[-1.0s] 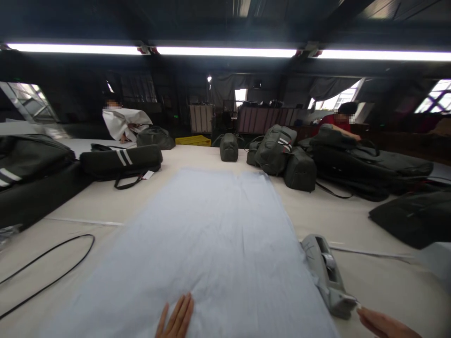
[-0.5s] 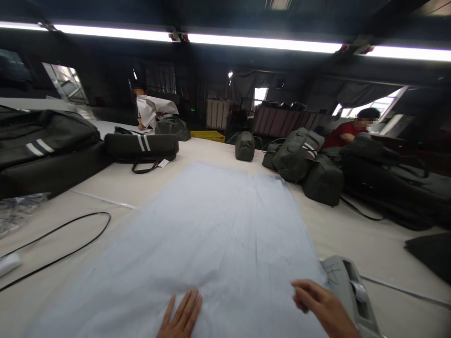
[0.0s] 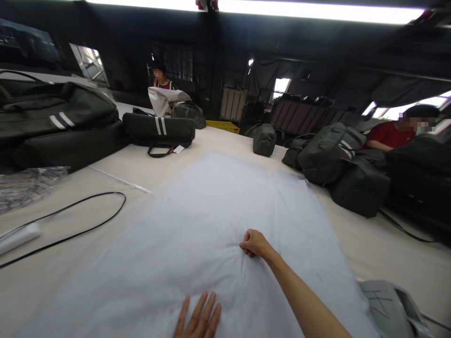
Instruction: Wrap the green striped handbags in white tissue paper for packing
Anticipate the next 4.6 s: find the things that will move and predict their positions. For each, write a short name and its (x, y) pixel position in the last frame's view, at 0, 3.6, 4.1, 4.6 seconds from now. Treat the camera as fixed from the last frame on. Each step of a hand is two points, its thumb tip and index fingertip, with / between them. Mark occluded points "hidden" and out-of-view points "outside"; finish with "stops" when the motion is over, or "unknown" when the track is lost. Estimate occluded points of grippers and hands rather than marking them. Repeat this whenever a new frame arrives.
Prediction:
right hand: (243, 245)/(245, 241) outside unknown

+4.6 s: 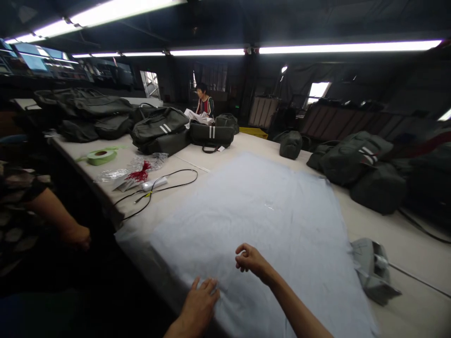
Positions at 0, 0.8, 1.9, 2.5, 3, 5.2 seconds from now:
left hand: (210, 311)/(222, 292) (222, 270)/(228, 273) unknown
right hand: (237, 260)/(238, 254) (226, 300)/(231, 267) (260, 298)/(250, 273) (237, 279)/(241, 253) (248, 240)/(253, 226) (393, 288)/(391, 291)

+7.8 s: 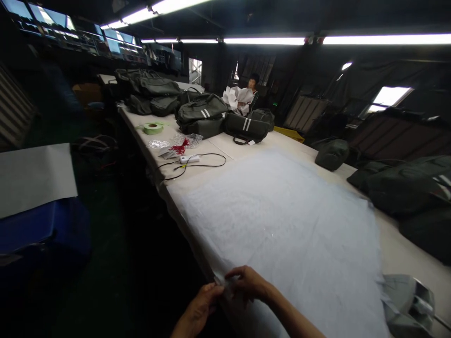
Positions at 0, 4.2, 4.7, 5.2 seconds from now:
white tissue paper sheet: (282, 225) (252, 206) stops

